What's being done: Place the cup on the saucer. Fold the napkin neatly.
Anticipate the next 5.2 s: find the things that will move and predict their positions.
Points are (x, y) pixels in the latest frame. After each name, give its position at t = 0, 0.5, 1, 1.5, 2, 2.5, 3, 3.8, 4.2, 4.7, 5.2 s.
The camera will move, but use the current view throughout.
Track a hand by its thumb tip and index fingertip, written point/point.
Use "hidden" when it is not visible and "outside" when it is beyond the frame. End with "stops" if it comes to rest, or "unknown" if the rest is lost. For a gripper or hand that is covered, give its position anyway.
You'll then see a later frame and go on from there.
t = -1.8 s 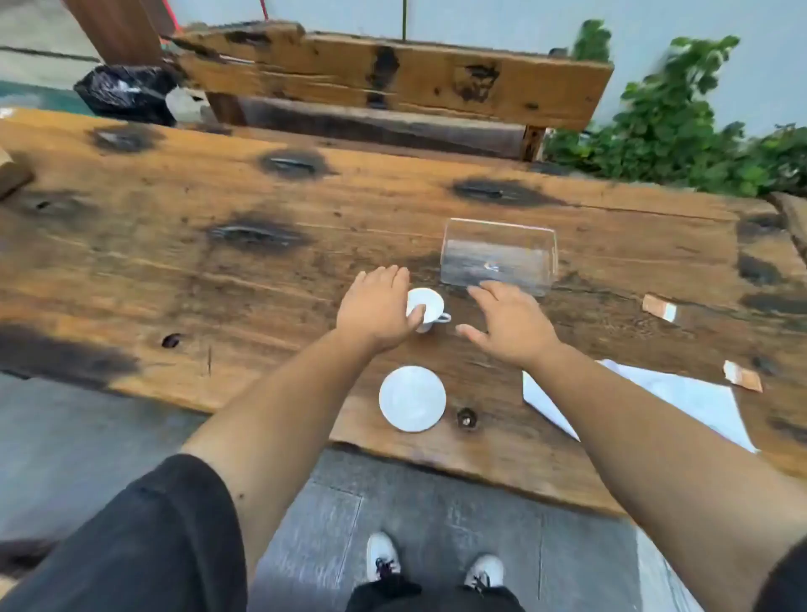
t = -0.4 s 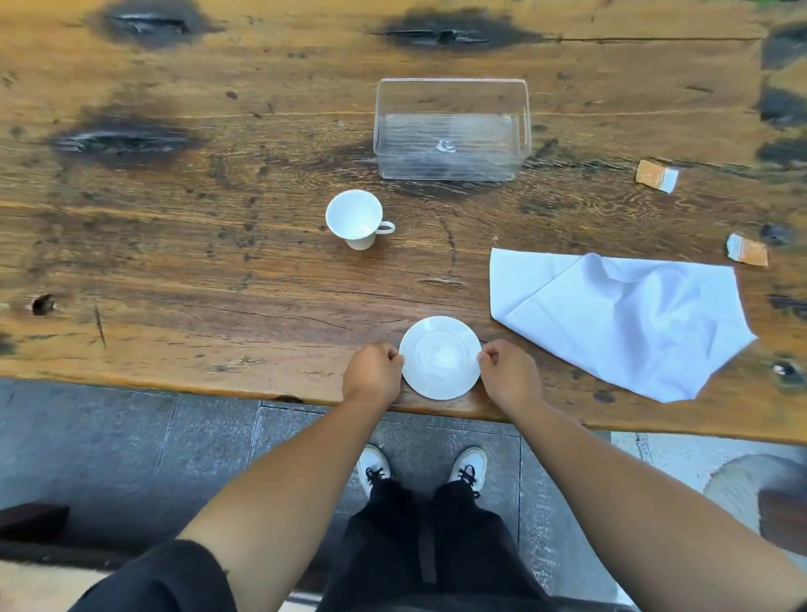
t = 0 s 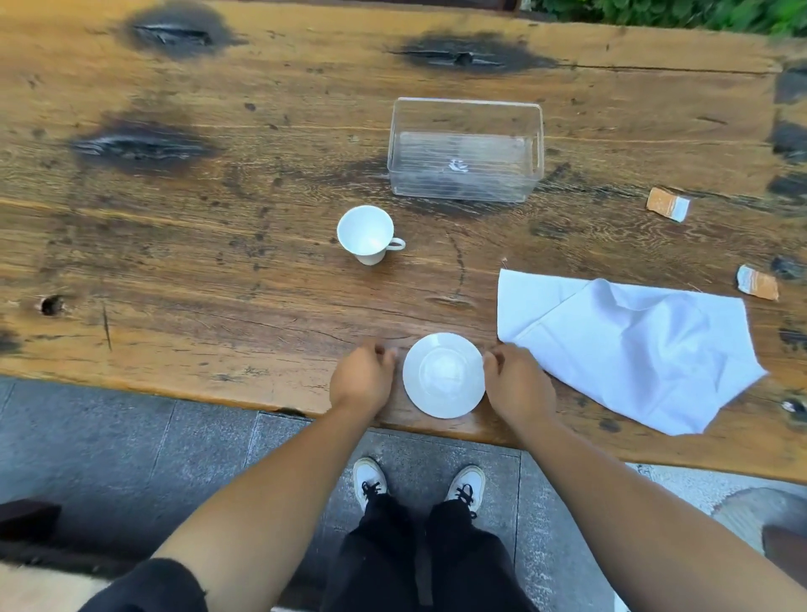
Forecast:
white teacup: (367, 235) (367, 235) (372, 234) (445, 354) (448, 369) stops
white cloth napkin: (630, 347) (630, 347) (630, 347) (630, 347) (630, 347) (630, 347) (630, 347) (645, 349) (654, 349) (767, 362) outside
left hand: (390, 346)/(379, 350) (321, 225)/(334, 230) (337, 234)/(351, 235) (408, 354)/(421, 346) (414, 367)/(427, 362) (408, 339)/(395, 319) (619, 312)/(628, 275) (534, 327)/(540, 330) (525, 326)/(535, 327) (598, 281)/(618, 290) outside
right hand: (491, 351)/(492, 359) (404, 223)/(392, 235) (405, 224)/(397, 226) (482, 345)/(466, 356) (485, 358)/(468, 360) (539, 347)/(526, 356) (746, 322)/(731, 304) (716, 339)/(691, 308) (713, 330)/(718, 331) outside outside

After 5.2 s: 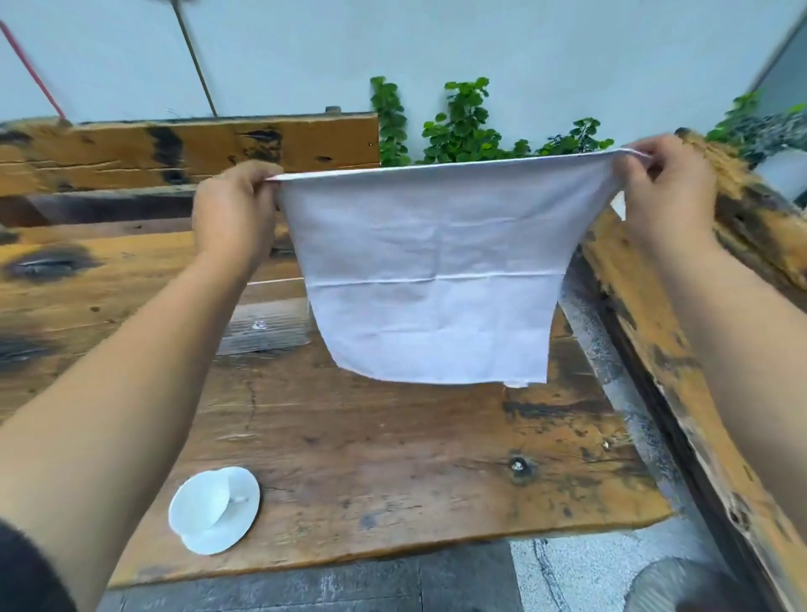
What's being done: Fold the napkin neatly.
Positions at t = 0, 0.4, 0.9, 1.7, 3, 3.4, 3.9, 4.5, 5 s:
white cloth napkin: (438, 271) (421, 305) (429, 450) (417, 415) (411, 433) (421, 425) (393, 413) (377, 429) (381, 430)
left hand: (264, 183)/(280, 174) (259, 355)/(277, 332) (313, 532)/(330, 527) (316, 373)/(324, 378) (378, 434)/(361, 406) (384, 442)/(367, 414) (380, 450)/(367, 417) (312, 487)/(311, 453) (368, 428)/(358, 400)
right hand: (626, 158)/(617, 156) (623, 315)/(612, 308) (566, 504)/(560, 506) (509, 361)/(512, 374) (499, 432)/(500, 438) (468, 404)/(459, 396) (366, 429)/(360, 420) (338, 464)/(333, 452) (389, 445)/(393, 423)

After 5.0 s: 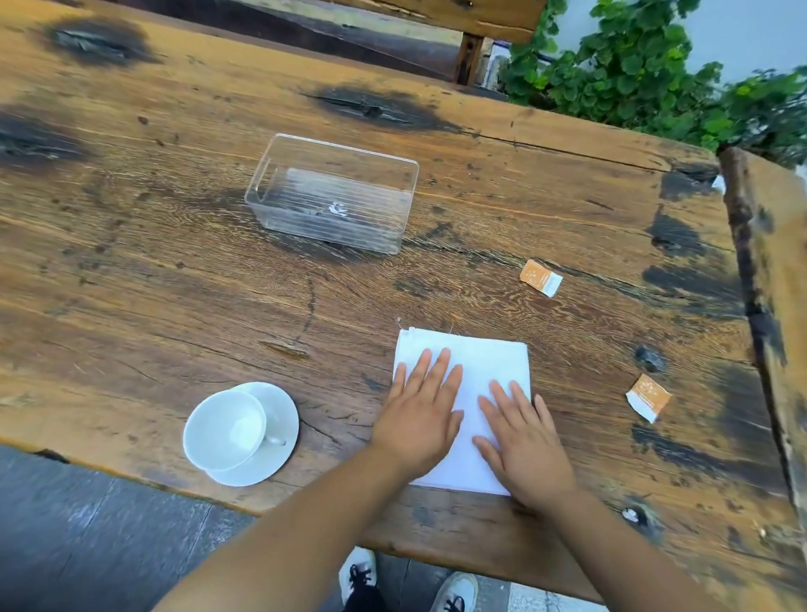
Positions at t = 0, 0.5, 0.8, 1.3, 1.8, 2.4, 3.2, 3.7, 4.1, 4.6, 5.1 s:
white cloth napkin: (467, 406) (478, 431) (482, 433) (494, 482) (485, 446) (484, 437) (520, 448) (517, 488) (522, 490) (528, 474) (515, 464)
left hand: (458, 404)/(452, 361) (451, 409)/(471, 375) (448, 472)/(453, 443) (425, 540)/(439, 523) (426, 404)/(419, 381) (429, 401)/(408, 378) (466, 427)/(495, 392) (465, 578)/(475, 542) (492, 548)/(476, 533) (507, 428)/(492, 443) (497, 409)/(477, 414)
right hand: (478, 435)/(483, 402) (487, 489)/(499, 466) (502, 539)/(503, 486) (554, 563)/(544, 541) (538, 430)/(546, 416) (543, 435)/(563, 411) (529, 549)/(544, 502) (522, 597)/(517, 560) (541, 578)/(529, 544) (554, 451)/(552, 449) (544, 431)/(554, 432)

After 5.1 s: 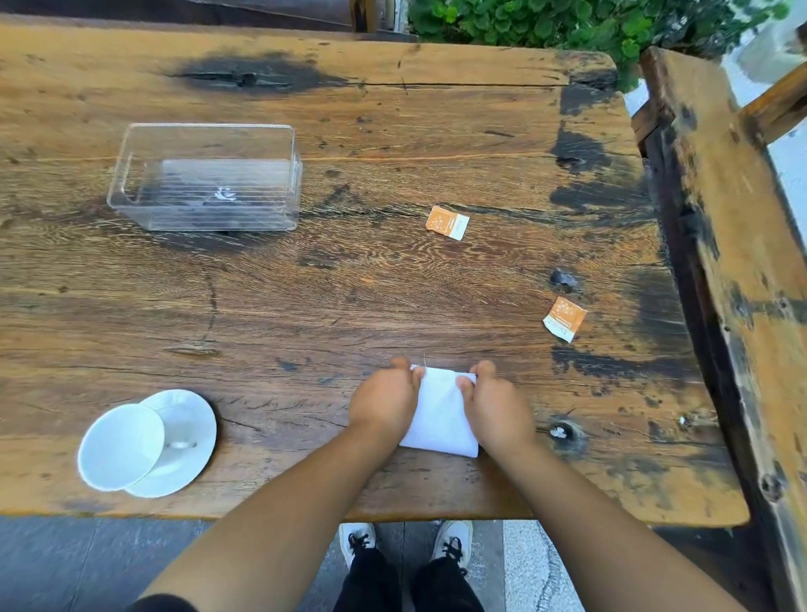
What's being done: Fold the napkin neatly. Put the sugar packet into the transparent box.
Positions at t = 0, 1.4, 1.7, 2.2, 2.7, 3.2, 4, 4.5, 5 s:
white cloth napkin: (440, 411) (349, 424) (309, 423) (307, 427) (313, 425) (313, 425) (313, 425) (313, 425) hidden
orange and white sugar packet: (446, 222) (446, 222) (446, 222) (446, 222) (446, 222) (446, 222) (452, 228) (298, 175) (147, 147)
orange and white sugar packet: (565, 319) (565, 319) (565, 319) (565, 319) (565, 319) (564, 317) (548, 284) (395, 197) (240, 159)
left hand: (415, 363)/(401, 372) (330, 446)/(320, 398) (283, 448)/(272, 403) (272, 457)/(268, 407) (295, 451)/(284, 394) (441, 288)/(411, 252) (441, 217)/(445, 211) (298, 165)/(289, 164) (143, 140)/(133, 139)
right hand: (464, 373)/(477, 372) (345, 456)/(359, 406) (295, 453)/(305, 396) (287, 458)/(301, 400) (321, 440)/(342, 376) (573, 320)/(586, 333) (542, 277)/(548, 276) (390, 183)/(388, 192) (219, 139)/(239, 139)

